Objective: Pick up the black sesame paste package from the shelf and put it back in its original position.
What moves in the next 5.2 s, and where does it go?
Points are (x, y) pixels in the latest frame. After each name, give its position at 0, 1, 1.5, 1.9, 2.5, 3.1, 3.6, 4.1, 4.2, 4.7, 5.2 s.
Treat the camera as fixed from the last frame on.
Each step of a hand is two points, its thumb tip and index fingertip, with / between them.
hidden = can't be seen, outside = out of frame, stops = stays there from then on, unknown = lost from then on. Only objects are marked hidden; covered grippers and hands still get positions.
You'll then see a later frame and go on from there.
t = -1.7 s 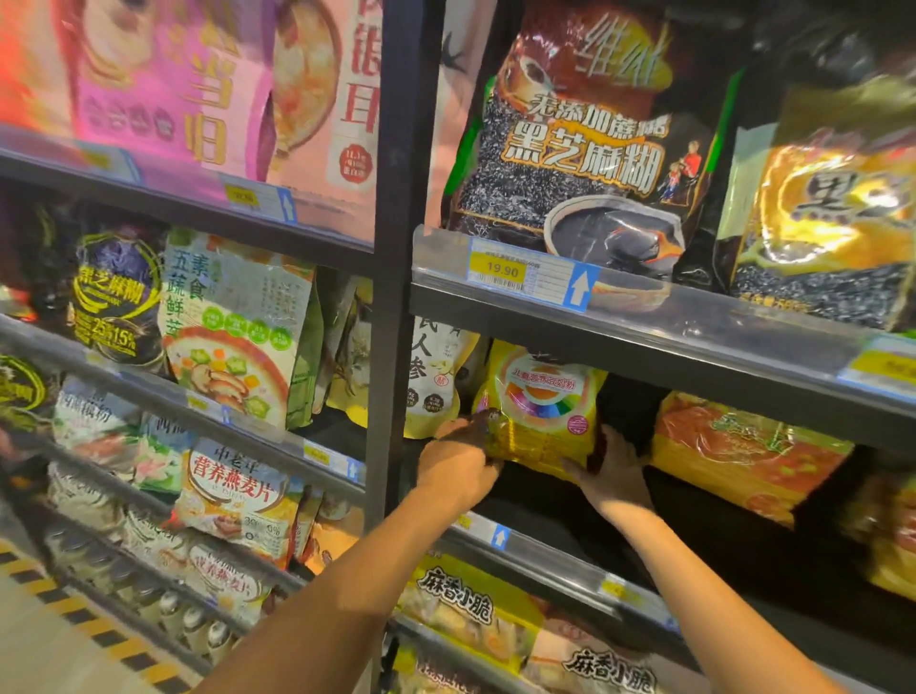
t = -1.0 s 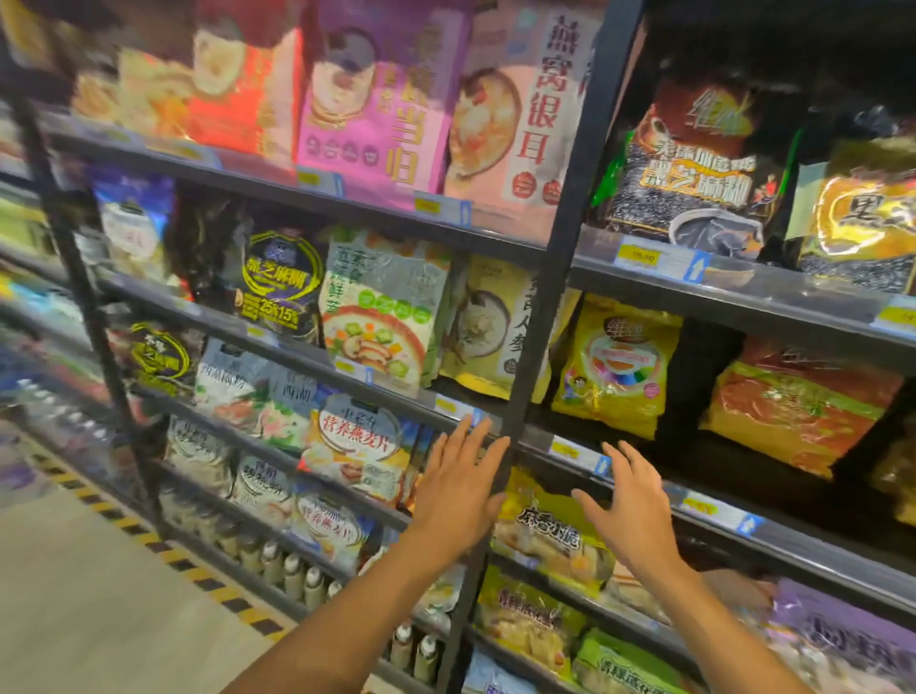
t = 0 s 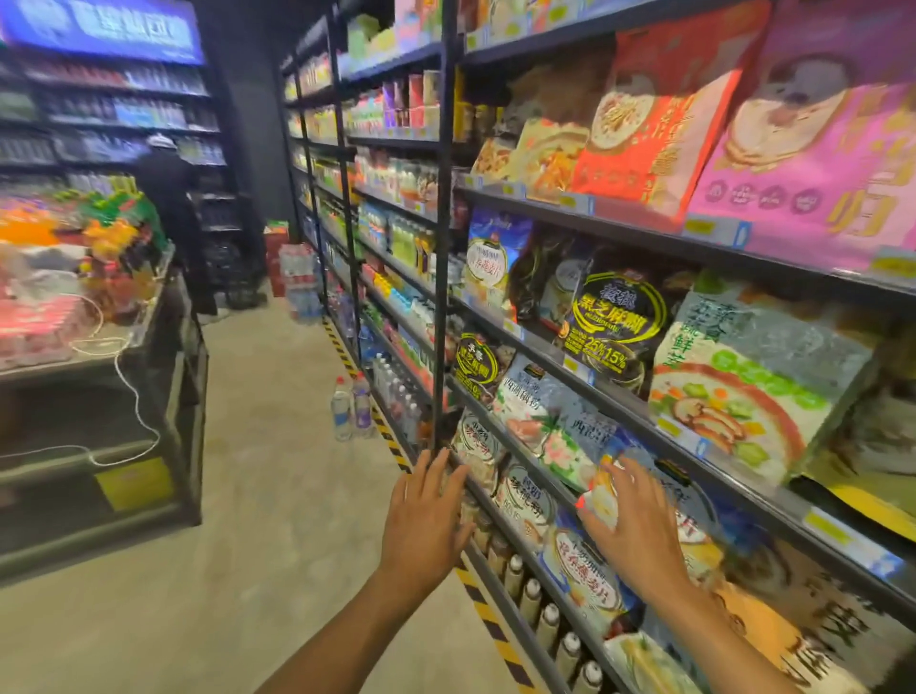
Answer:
green and white vegetable porridge package: (747, 379) (747, 379) (747, 379) (747, 379) (747, 379) (747, 379) (747, 379) (747, 379) (747, 379) (747, 379) (785, 397)
left hand: (477, 516)/(465, 459) (443, 353)/(434, 320) (461, 322)/(461, 296) (520, 333)/(528, 303) (575, 357)/(591, 324) (606, 368)/(622, 333) (602, 352)/(612, 320) (586, 324)/(569, 289) (586, 328)/(569, 296) (586, 324)/(577, 305) (586, 325)/(575, 305)
right hand: (580, 507)/(603, 464) (499, 357)/(522, 335) (498, 324)/(525, 307) (546, 335)/(578, 320) (602, 369)/(644, 355) (636, 391)/(683, 380) (634, 390)/(678, 375) (610, 362)/(644, 348) (605, 359)/(640, 344) (616, 366)/(663, 353) (637, 374)/(681, 363)

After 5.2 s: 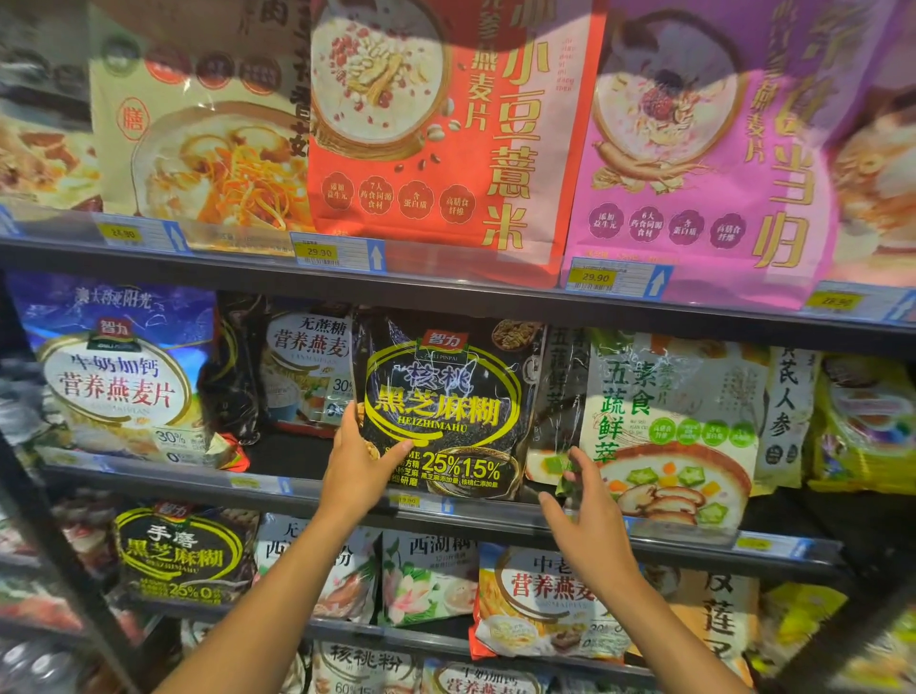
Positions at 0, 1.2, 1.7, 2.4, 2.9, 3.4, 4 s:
black sesame paste package: (444, 403) (445, 405) (445, 405) (443, 403) (436, 397) (400, 385) (348, 382)
left hand: (413, 439)/(361, 404) (412, 437)/(358, 409) (412, 438)/(359, 410) (413, 436)/(364, 413) (400, 428)/(352, 404) (359, 414)/(326, 396) (299, 410)/(268, 392)
right hand: (543, 492)/(576, 445) (489, 474)/(527, 427) (491, 474)/(528, 429) (492, 471)/(524, 425) (488, 461)/(514, 418) (445, 450)/(474, 406) (388, 445)/(408, 402)

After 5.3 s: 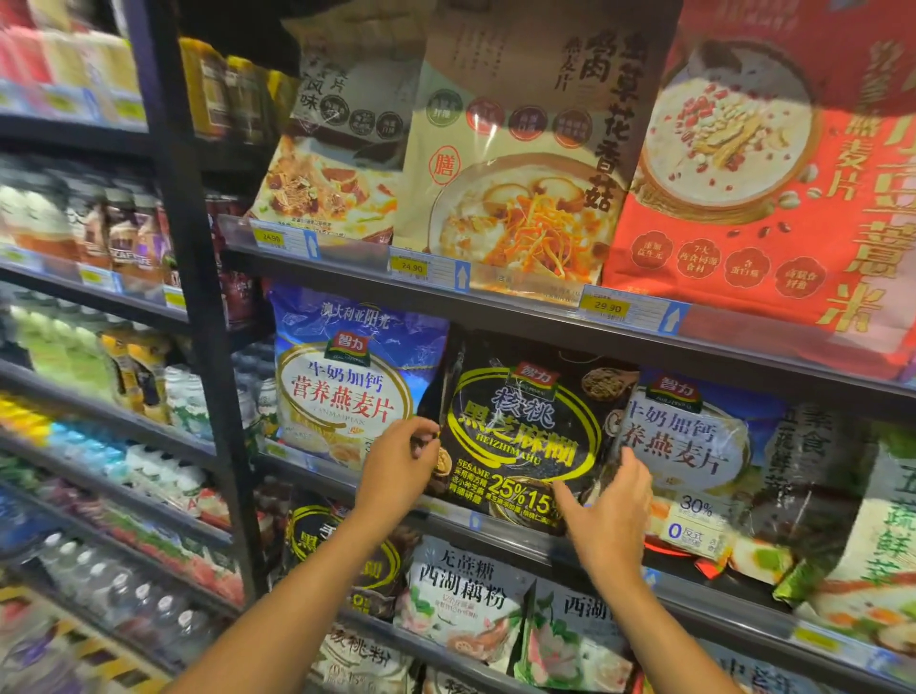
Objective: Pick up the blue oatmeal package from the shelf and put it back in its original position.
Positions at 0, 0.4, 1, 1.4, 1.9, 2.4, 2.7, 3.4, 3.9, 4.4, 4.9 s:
blue oatmeal package: (348, 384) (354, 386) (361, 386) (349, 392) (344, 351) (404, 411) (492, 443) (677, 480) (722, 472) (711, 489) (723, 492)
left hand: (437, 441)/(436, 423) (327, 433)/(273, 400) (319, 429)/(289, 394) (308, 442)/(279, 410) (288, 422)/(240, 381) (343, 497)/(292, 449) (434, 526)/(380, 474) (629, 530)/(564, 477) (672, 500)/(608, 452) (664, 535)/(609, 485) (611, 519)/(567, 458)
right hand: (557, 485)/(623, 454) (419, 438)/(454, 396) (393, 432)/(401, 416) (387, 451)/(397, 425) (391, 426)/(392, 402) (459, 493)/(462, 465) (559, 531)/(562, 502) (773, 531)/(783, 505) (817, 510)/(828, 494) (790, 558)/(803, 548) (764, 574)/(813, 529)

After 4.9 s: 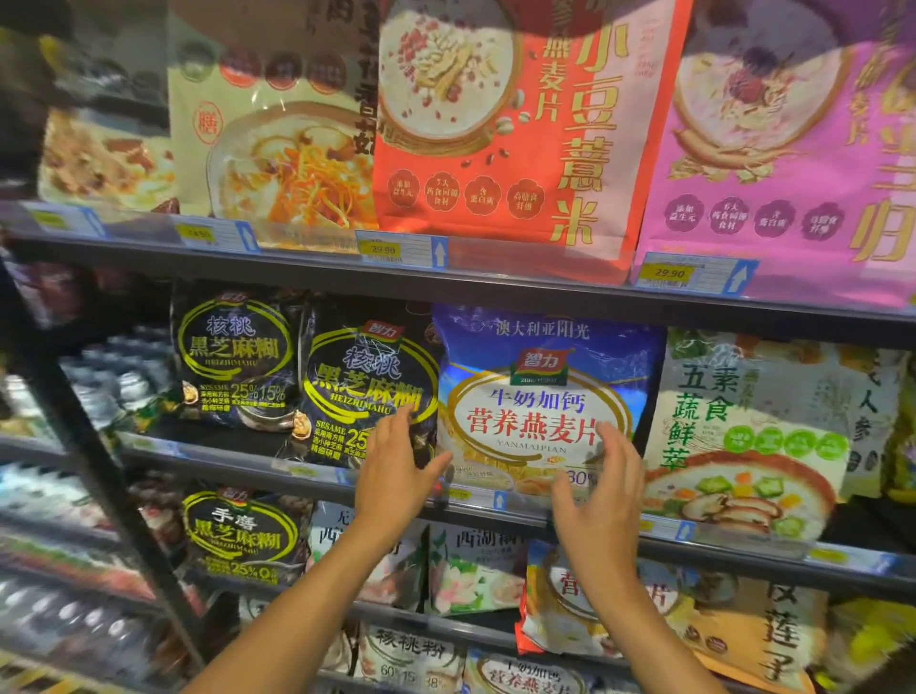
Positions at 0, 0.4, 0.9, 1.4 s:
black sesame paste package: (366, 386) (369, 388) (359, 381) (290, 372)
left hand: (449, 451)/(410, 403) (353, 426)/(302, 385) (331, 401)/(300, 391) (257, 396)/(232, 367)
right hand: (565, 474)/(601, 428) (423, 462)/(431, 427) (375, 439)/(409, 402) (319, 436)/(341, 394)

